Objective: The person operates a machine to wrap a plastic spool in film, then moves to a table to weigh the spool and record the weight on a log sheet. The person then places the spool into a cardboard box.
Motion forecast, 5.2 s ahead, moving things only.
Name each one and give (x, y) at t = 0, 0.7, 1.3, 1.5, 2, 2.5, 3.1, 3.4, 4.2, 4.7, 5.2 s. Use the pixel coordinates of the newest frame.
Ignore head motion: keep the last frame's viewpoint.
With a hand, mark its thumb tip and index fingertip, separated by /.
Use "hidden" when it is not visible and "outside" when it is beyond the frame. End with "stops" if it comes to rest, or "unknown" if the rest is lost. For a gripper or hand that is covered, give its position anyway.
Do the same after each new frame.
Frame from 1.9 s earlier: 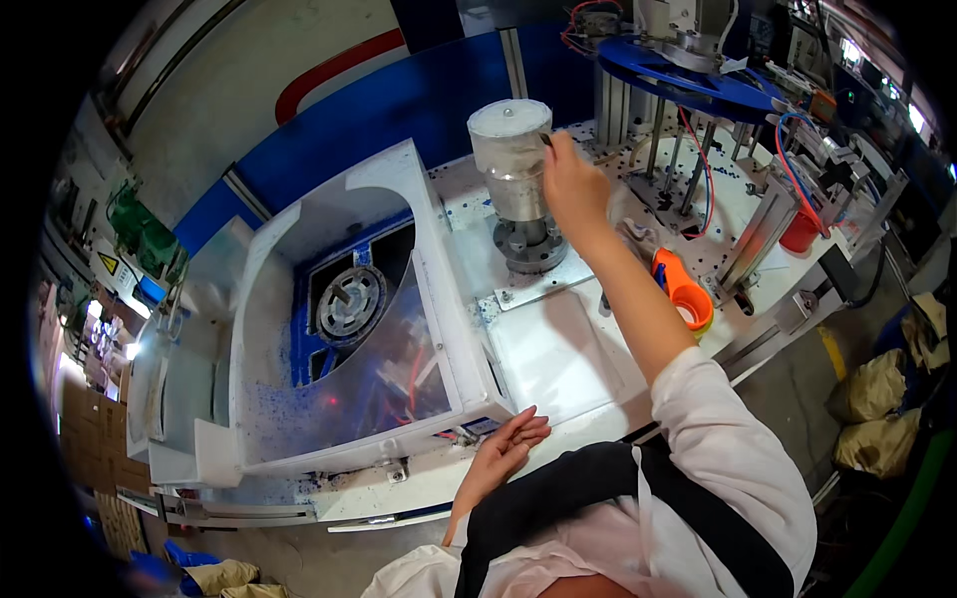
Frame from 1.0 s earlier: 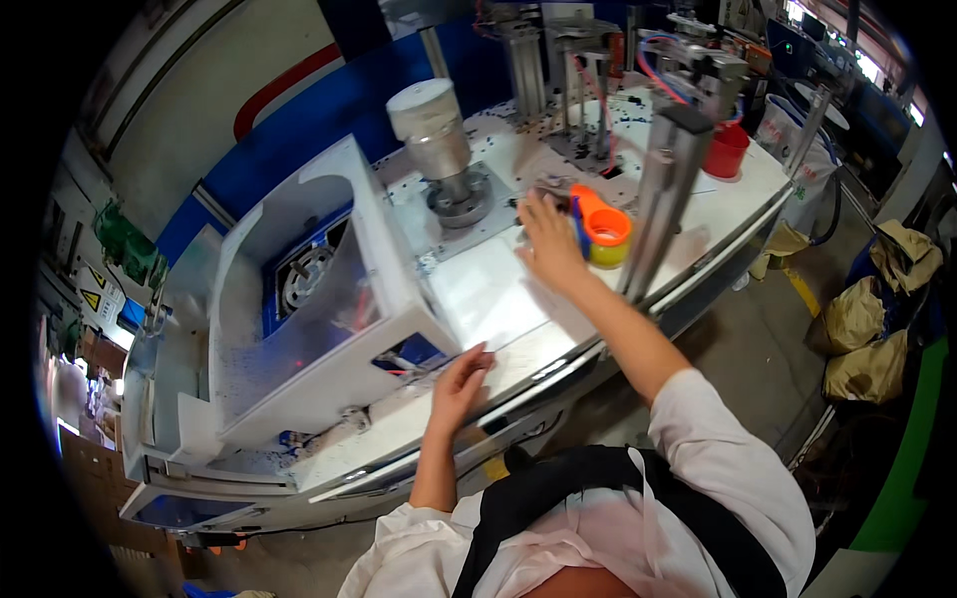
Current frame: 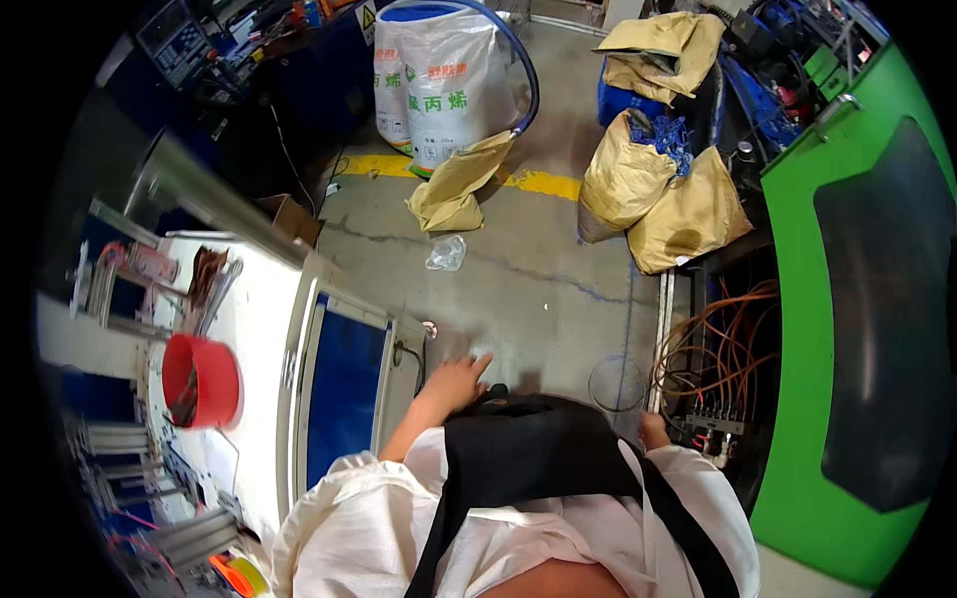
ribbed suction hose with metal nozzle: (529, 78) (529, 78) (529, 78) (529, 78) (543, 74) outside outside outside outside outside outside
yellow paper sack: (455, 185) (455, 185) (455, 185) (455, 185) (453, 156) (447, 136) (451, 95) stops
left hand: (485, 388)/(486, 357) (465, 297)/(463, 303) (500, 169)/(497, 181) (478, 161)/(480, 181) (472, 157)/(477, 160) (461, 148)/(467, 157) outside outside (447, 30)/(431, 27) (452, 22)/(438, 22) outside
right hand: (635, 413)/(634, 414) (616, 131)/(614, 132) (552, 105)/(560, 109) (540, 94)/(551, 99) (535, 64)/(535, 65) outside outside outside outside outside outside

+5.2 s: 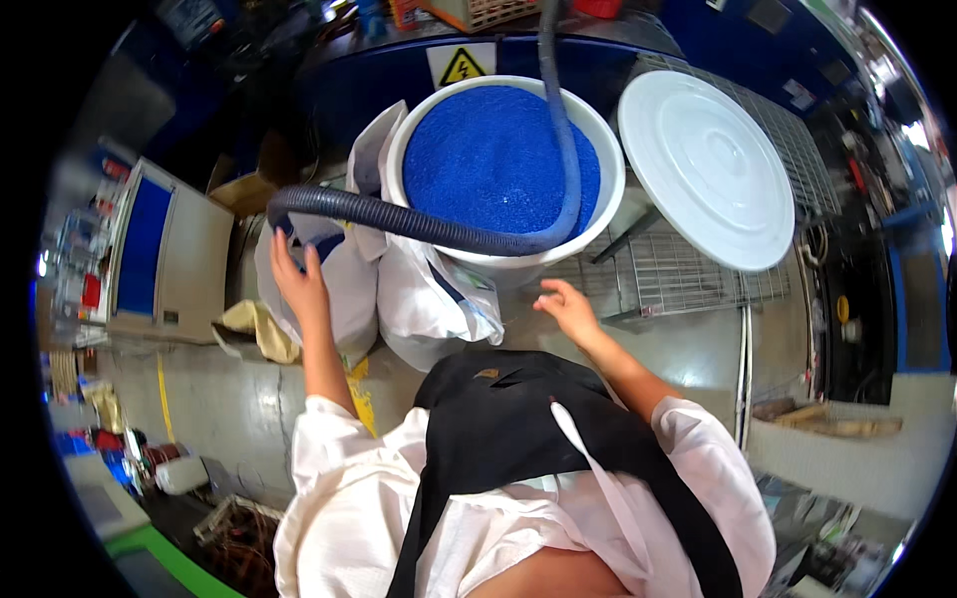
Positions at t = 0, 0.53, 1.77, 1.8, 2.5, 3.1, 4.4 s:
ribbed suction hose with metal nozzle: (366, 211) (328, 207) (394, 249) (382, 252) (424, 169) stops
left hand: (310, 246)/(281, 230) (272, 167)/(266, 175) (273, 257)/(261, 255) (265, 265)/(249, 262) (380, 179)/(369, 182) (453, 418)/(452, 423) (402, 529)/(402, 523)
right hand: (541, 299)/(543, 283) (398, 237)/(382, 175) (535, 74)/(536, 45) (563, 55)/(568, 32) (698, 23)/(703, 16) (650, 29)/(652, 28) (312, 446)/(306, 440)

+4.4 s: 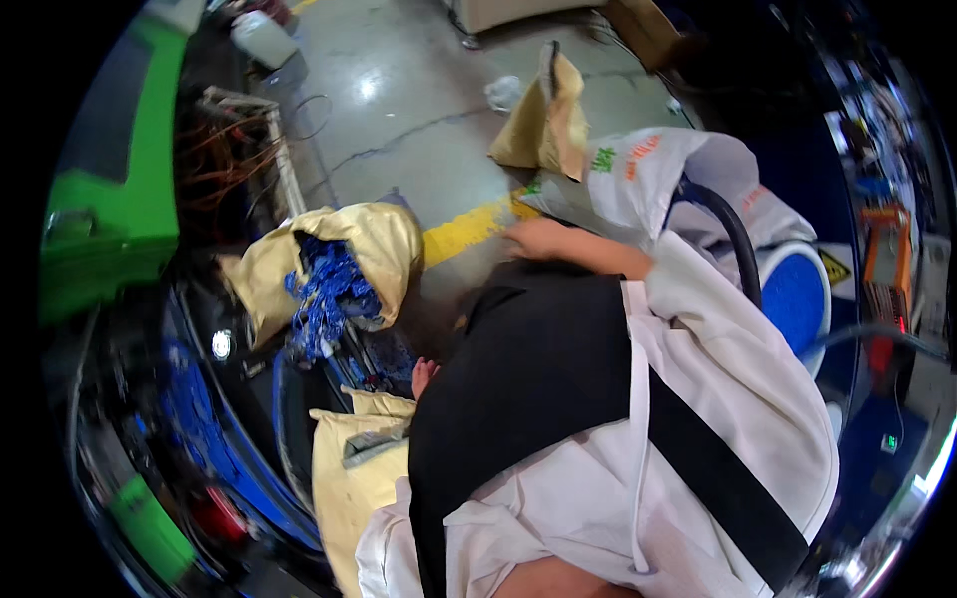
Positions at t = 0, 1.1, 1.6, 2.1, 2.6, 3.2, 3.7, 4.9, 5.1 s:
left hand: (419, 363)/(420, 356) (272, 96)/(278, 96) (266, 89)/(269, 90) (241, 30)/(244, 30) outside outside unknown
right hand: (510, 256)/(504, 238) (528, 128)/(532, 134) outside outside outside unknown

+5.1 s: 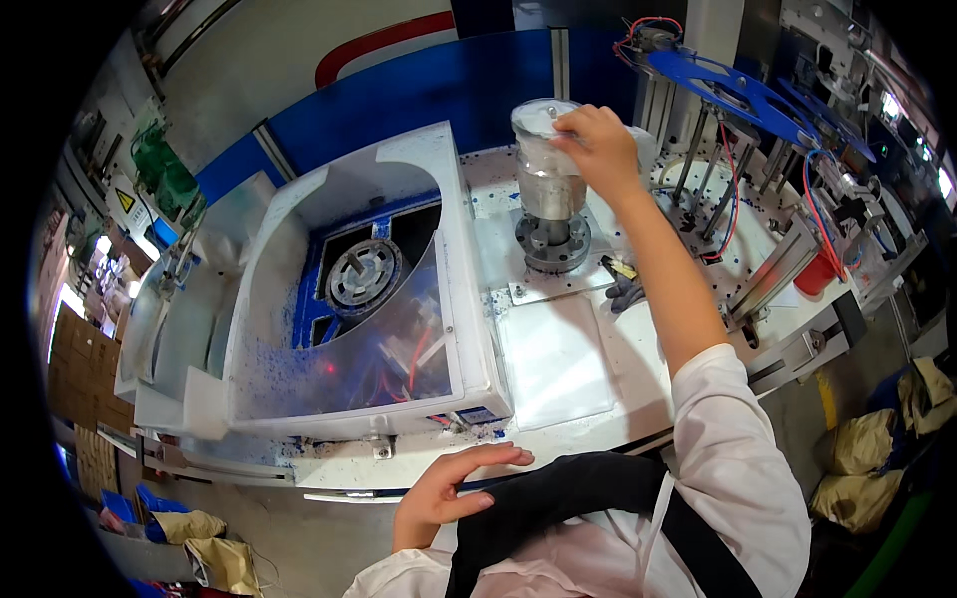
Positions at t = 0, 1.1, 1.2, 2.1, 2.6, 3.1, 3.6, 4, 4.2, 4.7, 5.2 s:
crumpled strip of clear tape: (547, 155) (546, 172) (551, 177) (639, 234) (592, 266) (571, 341) stops
square translucent white sheet: (555, 360) (555, 360) (555, 360) (555, 360) (555, 360) (555, 360) (563, 361) (559, 361) (574, 374) (561, 391) (592, 335)
left hand: (493, 502)/(518, 450) (586, 434)/(606, 406) (580, 438)/(600, 409) (571, 461)/(596, 435) (565, 413)/(562, 406) (561, 404)/(556, 403) (560, 398)/(557, 397) (562, 390)/(557, 389) (569, 406)/(567, 401) (535, 425)/(540, 418) (550, 343)/(560, 300)
right hand: (559, 129)/(564, 126) (540, 203)/(546, 199) (520, 204)/(523, 203) (645, 237)/(654, 229) (648, 266)/(645, 258) (627, 300)/(626, 284) (610, 333)/(616, 315) (597, 400)/(600, 381) (596, 391)/(598, 384) (595, 382)/(599, 381) (642, 296)/(631, 287)

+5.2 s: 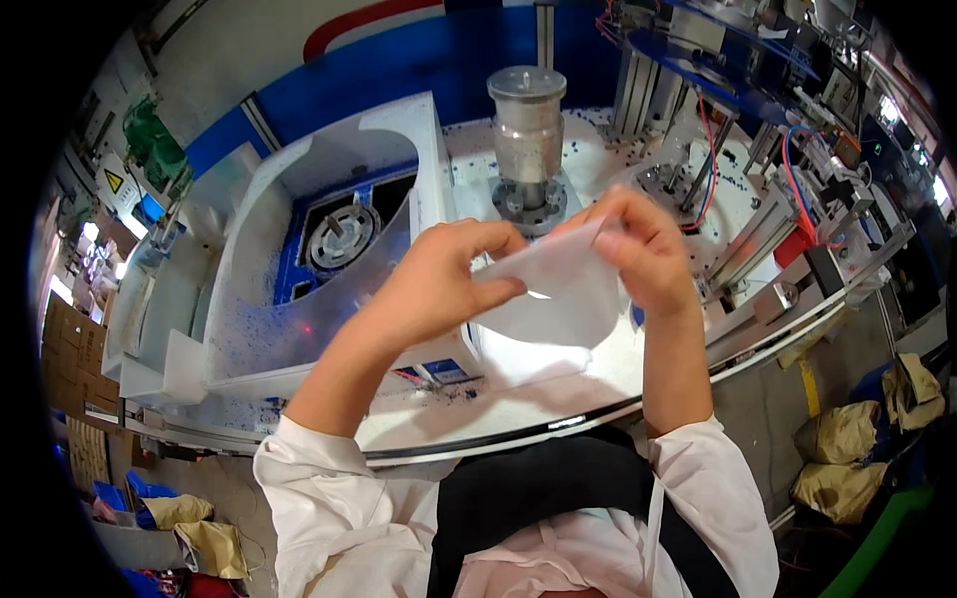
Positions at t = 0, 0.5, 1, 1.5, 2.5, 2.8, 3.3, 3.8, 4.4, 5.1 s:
square translucent white sheet: (553, 284) (528, 84) (520, 96) (522, 100) (518, 97) (517, 98) (475, 107) (475, 106) (474, 107) (502, 98)
left hand: (512, 292)/(522, 250) (470, 54)/(464, 64) (467, 74)/(463, 78) (449, 82)/(467, 115) (460, 96)/(469, 104) (458, 96)/(465, 104) unknown
right hand: (600, 240)/(590, 232) (598, 62)/(592, 71) (587, 82)/(583, 91) (600, 92)/(579, 107) (582, 115)/(575, 121) (579, 117)/(573, 124) (582, 110)/(571, 115) (580, 114)/(574, 119) stops

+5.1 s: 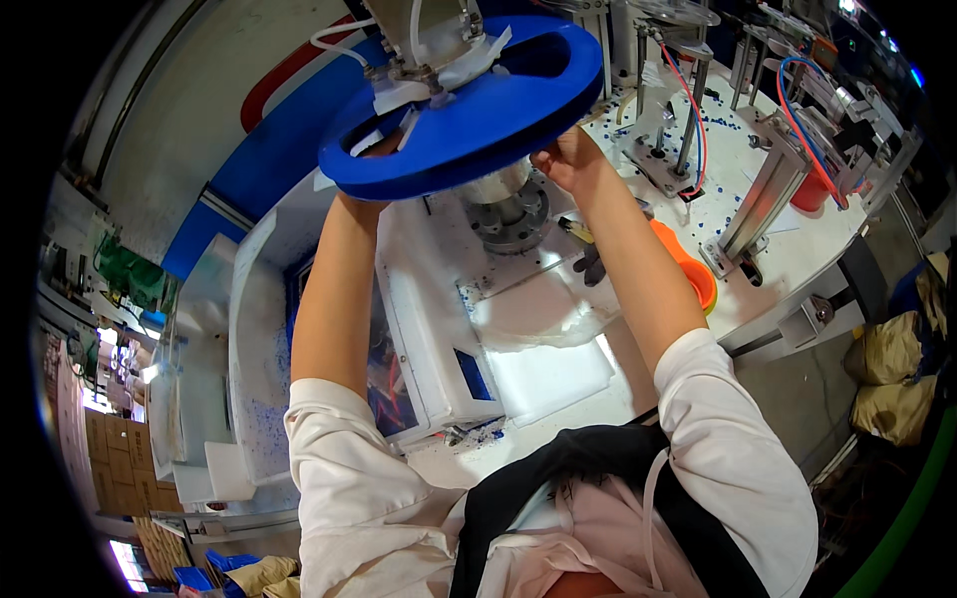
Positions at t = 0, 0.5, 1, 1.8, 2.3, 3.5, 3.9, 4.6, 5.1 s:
square translucent white sheet: (437, 119) (457, 105) (457, 105) (457, 105) (457, 105) (458, 107) (461, 106) (466, 94) (470, 88)
smooth strip of clear tape: hidden (655, 101) (661, 84) (576, 160) (600, 185) (512, 101) (507, 103) (479, 121) (477, 127)
right hand: (533, 108)/(533, 116) (593, 109)/(599, 113) (642, 70)/(682, 91) (566, 164)/(586, 147) (608, 145)/(614, 141) (502, 71)/(492, 65) (501, 72)/(491, 68) (504, 96)/(488, 85) (514, 116)/(489, 87)

